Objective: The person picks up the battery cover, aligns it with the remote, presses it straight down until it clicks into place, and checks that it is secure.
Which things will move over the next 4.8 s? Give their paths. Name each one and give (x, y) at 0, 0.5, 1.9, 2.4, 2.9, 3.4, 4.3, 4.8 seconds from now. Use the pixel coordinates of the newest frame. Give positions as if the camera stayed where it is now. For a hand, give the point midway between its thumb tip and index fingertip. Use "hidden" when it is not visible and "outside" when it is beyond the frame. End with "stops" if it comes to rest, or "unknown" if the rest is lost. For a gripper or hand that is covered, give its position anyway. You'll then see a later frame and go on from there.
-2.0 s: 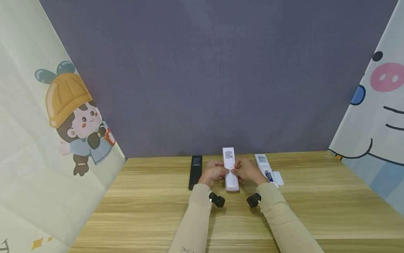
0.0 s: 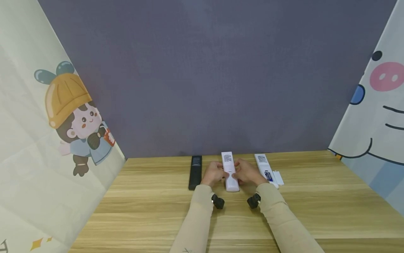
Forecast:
left hand: (228, 173) (230, 174) (229, 174) (229, 174) (229, 173) (229, 173) (230, 170) (247, 166)
right hand: (236, 173) (236, 173) (235, 173) (235, 173) (235, 173) (235, 173) (255, 166) (280, 167)

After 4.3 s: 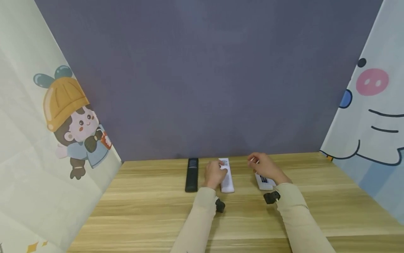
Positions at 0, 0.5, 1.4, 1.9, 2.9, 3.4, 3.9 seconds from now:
white remote control: (262, 179) (262, 179) (262, 172) stops
left hand: (227, 168) (243, 163) (263, 180) (264, 174) (265, 176) (261, 172) (260, 172)
right hand: (250, 163) (273, 162) (276, 176) (277, 176) (279, 175) stops

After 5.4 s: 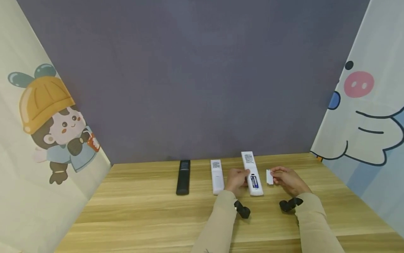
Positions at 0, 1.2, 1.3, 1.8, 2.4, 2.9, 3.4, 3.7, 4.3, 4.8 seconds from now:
white battery cover: (270, 177) (265, 172) (265, 172) (262, 170) (260, 171) (258, 173) (256, 176) stops
right hand: (272, 174) (270, 168) (269, 167) (267, 166) (265, 166) (264, 168) (262, 171) stops

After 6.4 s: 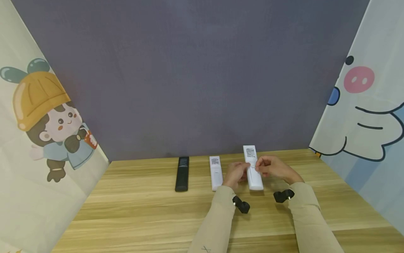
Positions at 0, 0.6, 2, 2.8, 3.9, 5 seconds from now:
left hand: (253, 166) (253, 165) (254, 167) (254, 168) (254, 170) (254, 177)

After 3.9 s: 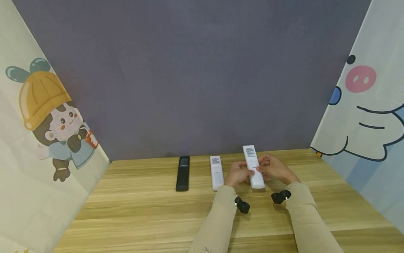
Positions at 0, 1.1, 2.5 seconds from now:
left hand: (255, 170) (255, 177) (254, 178)

